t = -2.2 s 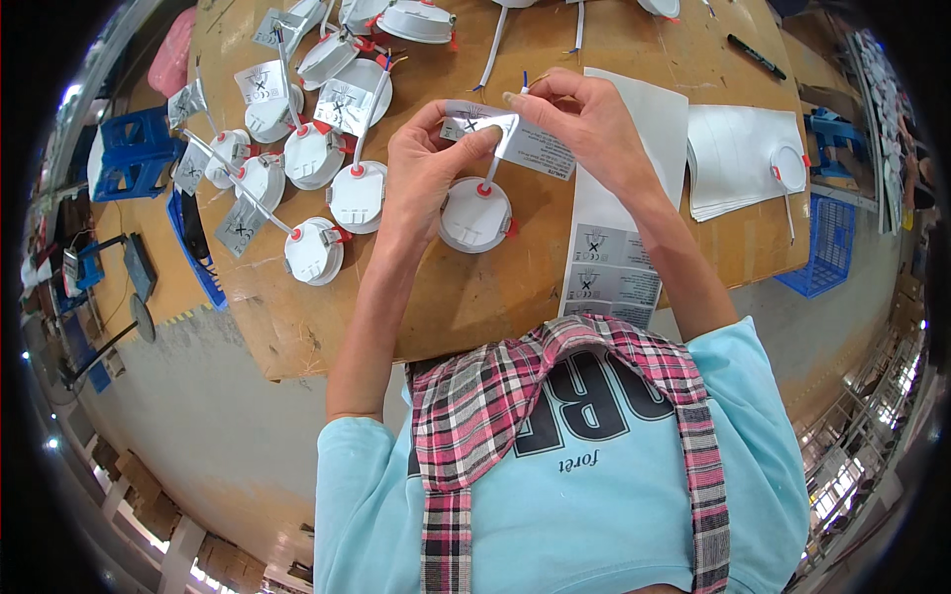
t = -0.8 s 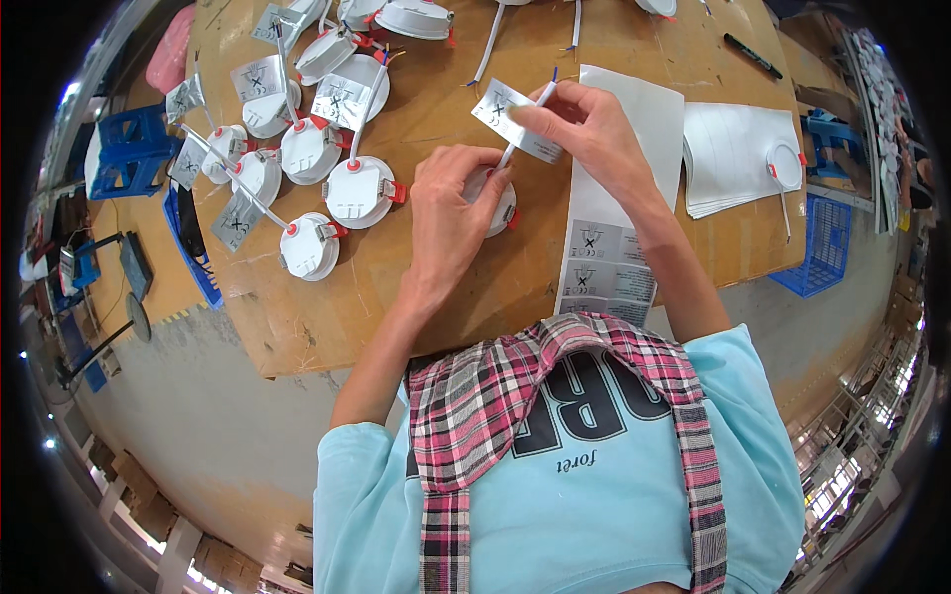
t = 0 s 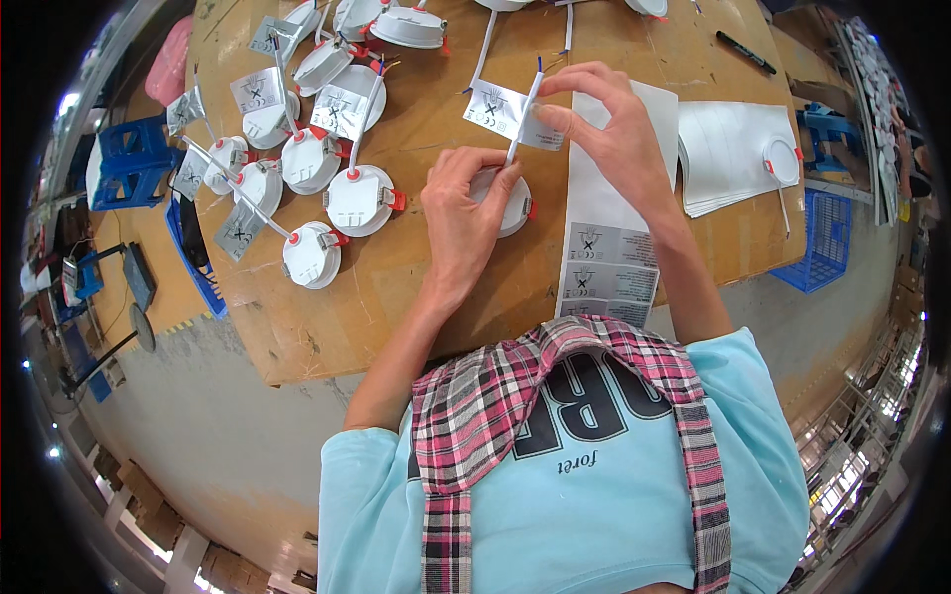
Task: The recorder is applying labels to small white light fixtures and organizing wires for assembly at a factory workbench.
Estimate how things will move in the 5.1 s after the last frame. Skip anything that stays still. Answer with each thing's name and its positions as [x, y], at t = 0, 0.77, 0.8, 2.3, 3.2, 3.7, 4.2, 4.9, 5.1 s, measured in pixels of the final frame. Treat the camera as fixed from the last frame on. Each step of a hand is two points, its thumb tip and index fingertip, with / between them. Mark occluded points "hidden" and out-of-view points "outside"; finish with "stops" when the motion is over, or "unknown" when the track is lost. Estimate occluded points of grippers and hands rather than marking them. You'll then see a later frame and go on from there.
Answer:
silver printed label: [514, 117] [512, 108] [512, 108] [502, 118] [494, 134] [496, 137] [497, 144] [477, 130] [475, 128]
left hand: [516, 173]/[508, 166] [530, 164]/[519, 155] [530, 164]/[520, 155] [477, 131]/[470, 139] [462, 144]/[456, 148] [462, 146]/[457, 150] [469, 151]/[461, 157] [456, 139]/[449, 146] [455, 137]/[448, 146]
right hand: [545, 114]/[548, 94] [545, 121]/[555, 121] [546, 120]/[556, 122] [529, 136]/[539, 133] [522, 149]/[535, 144] [524, 149]/[536, 149] [527, 152]/[540, 155] [535, 100]/[522, 99] [501, 90]/[495, 98]

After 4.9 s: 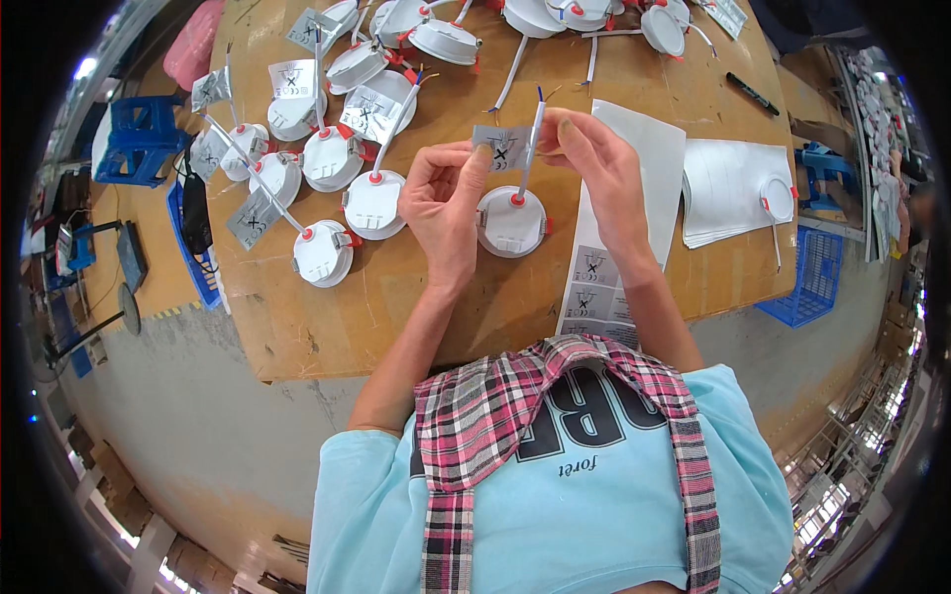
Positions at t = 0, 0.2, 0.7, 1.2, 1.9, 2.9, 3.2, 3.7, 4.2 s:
silver printed label: [501, 148] [499, 146] [507, 149] [504, 150] [511, 151] [519, 145] stops
left hand: [480, 155]/[472, 160] [479, 152]/[471, 161] [480, 155]/[472, 161] [474, 152]/[471, 164] [481, 156]/[476, 162] [490, 146]/[484, 152] stops
right hand: [559, 126]/[545, 124] [527, 113]/[519, 120] [542, 117]/[538, 137] [540, 120]/[539, 140] [547, 119]/[542, 134] [558, 114]/[549, 131] [561, 107]/[554, 125] stops

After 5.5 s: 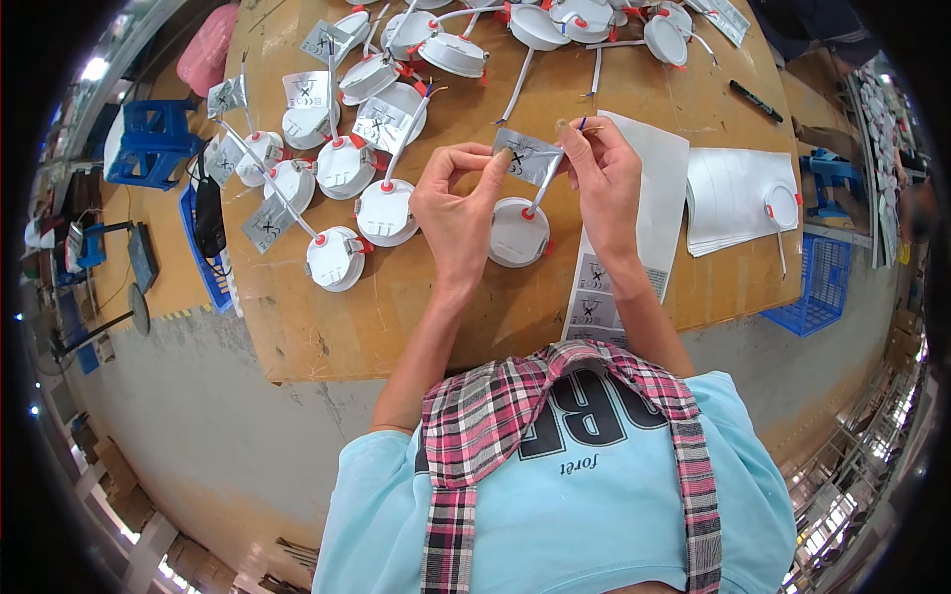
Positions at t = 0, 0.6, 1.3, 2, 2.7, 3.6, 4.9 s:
white round downlight with cable: [517, 233] [568, 197] [546, 221] [546, 218] [537, 221] [535, 215] [424, 204]
silver printed label: [528, 157] [577, 134] [550, 151] [548, 145] [546, 148] [556, 136] [426, 117]
label backing sheet: [632, 232] [632, 232] [632, 232] [632, 232] [632, 232] [632, 232] [599, 227]
left hand: [501, 157]/[493, 160] [498, 162]/[471, 146] [521, 136]/[526, 132] [503, 124]/[515, 120] [529, 145]/[536, 151] [551, 210]/[526, 180] [544, 239]/[539, 205]
right hand: [565, 129]/[564, 138] [620, 107]/[615, 118] [576, 118]/[576, 125] [559, 136]/[559, 144] [562, 132]/[555, 143] [570, 132]/[563, 135] [565, 196]/[569, 172]

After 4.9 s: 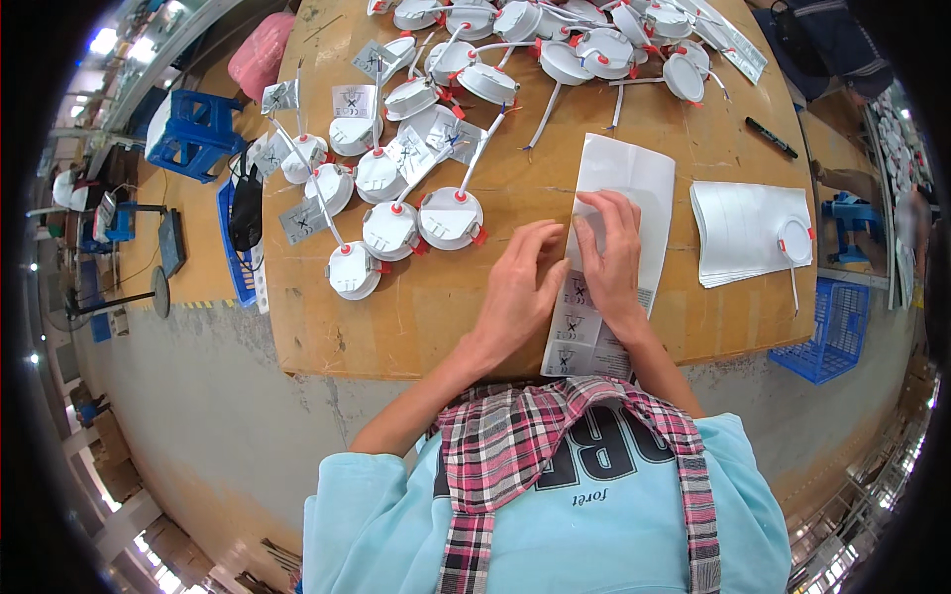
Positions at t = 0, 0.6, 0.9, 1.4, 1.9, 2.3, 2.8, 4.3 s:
left hand: [558, 262]/[556, 229] [587, 236]/[581, 224] [593, 243]/[594, 235] [596, 241]/[596, 235] [574, 211]/[583, 212] [581, 219]/[569, 206] [575, 215]/[565, 193] [590, 228]/[585, 210]
right hand: [581, 223]/[586, 200] [616, 223]/[612, 204] [632, 223]/[626, 209] [640, 218]/[628, 210] [626, 252]/[629, 241] [594, 266]/[602, 250] [597, 263]/[605, 248] [604, 261]/[615, 247]

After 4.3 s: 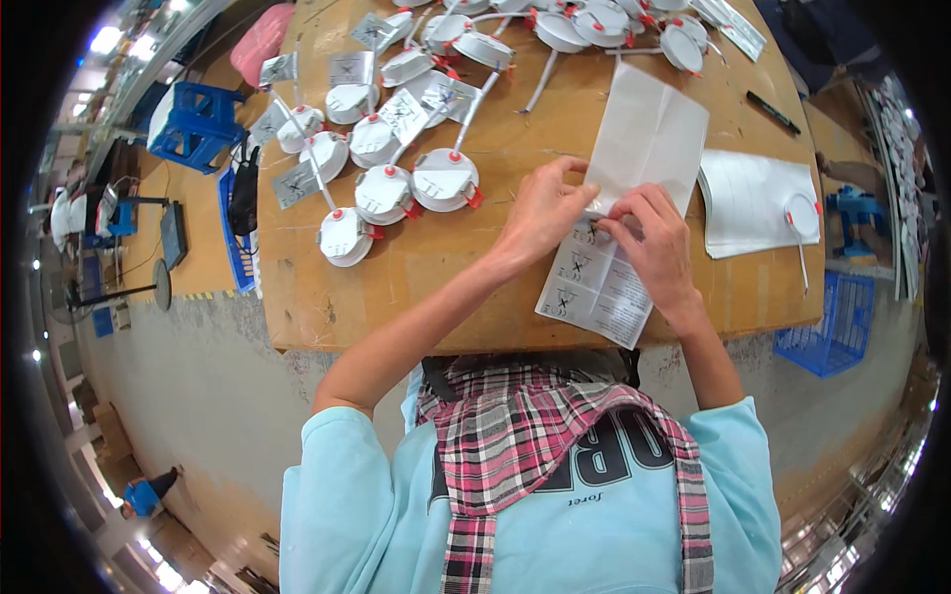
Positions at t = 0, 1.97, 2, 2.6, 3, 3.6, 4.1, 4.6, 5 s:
label backing sheet: [627, 208] [646, 189] [648, 191] [661, 211] stops
silver printed label: [614, 241] [806, 207] [814, 211] [682, 158] [680, 165] [713, 188] [676, 184] [641, 193] [643, 207]
white round downlight with cable: [602, 24] [602, 24] [602, 24] [602, 24] [595, 16] [579, 173] [564, 222] [560, 228] [567, 213]
left hand: [591, 194]/[585, 178] [598, 177]/[594, 157] [601, 179]/[596, 158] [568, 119]/[572, 93] [590, 6]/[580, 15] [582, 149]/[595, 138] [581, 151]/[592, 131] [576, 158]/[586, 147] [573, 170]/[565, 140]
right hand: [606, 228]/[617, 212] [800, 215]/[802, 202] [826, 217]/[826, 203] [686, 149]/[678, 134] [687, 146]/[679, 138] [719, 162]/[705, 132] [674, 172]/[666, 143] [638, 185]/[628, 151] [630, 202]/[630, 158]

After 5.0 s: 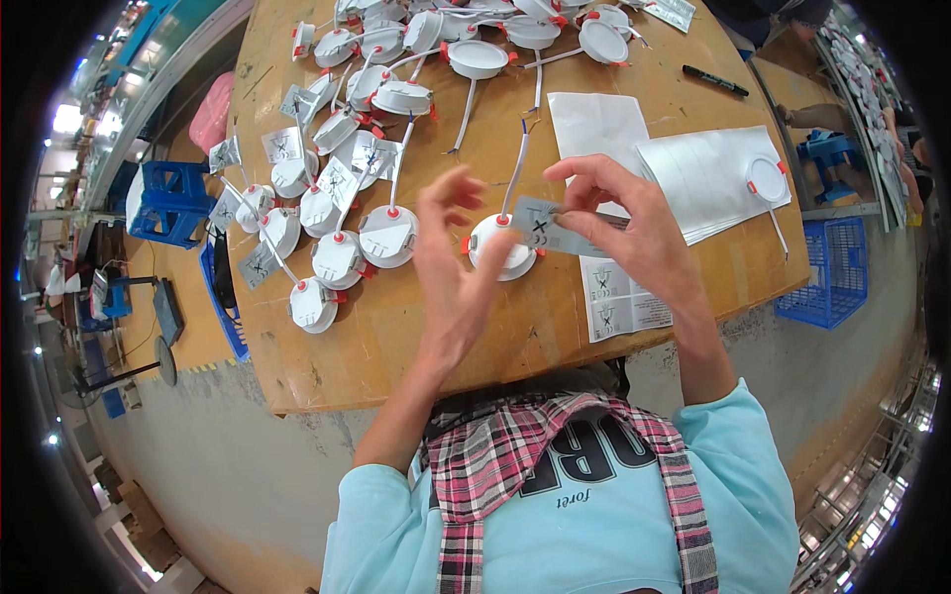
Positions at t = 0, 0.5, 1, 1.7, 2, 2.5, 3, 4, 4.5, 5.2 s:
silver printed label: [568, 229] [550, 213] [561, 233] [519, 185] [517, 166] [514, 161] [512, 159] [539, 171] [638, 56] [524, 72]
white round downlight with cable: [502, 247] [502, 247] [509, 258] [502, 230] [506, 227] [506, 226] [505, 224] [516, 203] [516, 222] [522, 234]
left hand: [495, 206]/[484, 177] [470, 190]/[489, 181] [508, 187]/[505, 179] [497, 170]/[489, 172] [493, 150]/[491, 155] [489, 145]/[488, 153] [485, 142]/[486, 150] [514, 192]/[495, 155] [518, 183]/[521, 188] [536, 208]/[537, 207]
right hand: [565, 221]/[554, 177] [581, 220]/[582, 210] [596, 226]/[583, 214] [544, 183]/[540, 165] [537, 161]/[531, 145] [533, 154]/[529, 141] [532, 151]/[528, 141] [563, 167]/[557, 161] [646, 109]/[643, 78] [516, 145]/[540, 79]

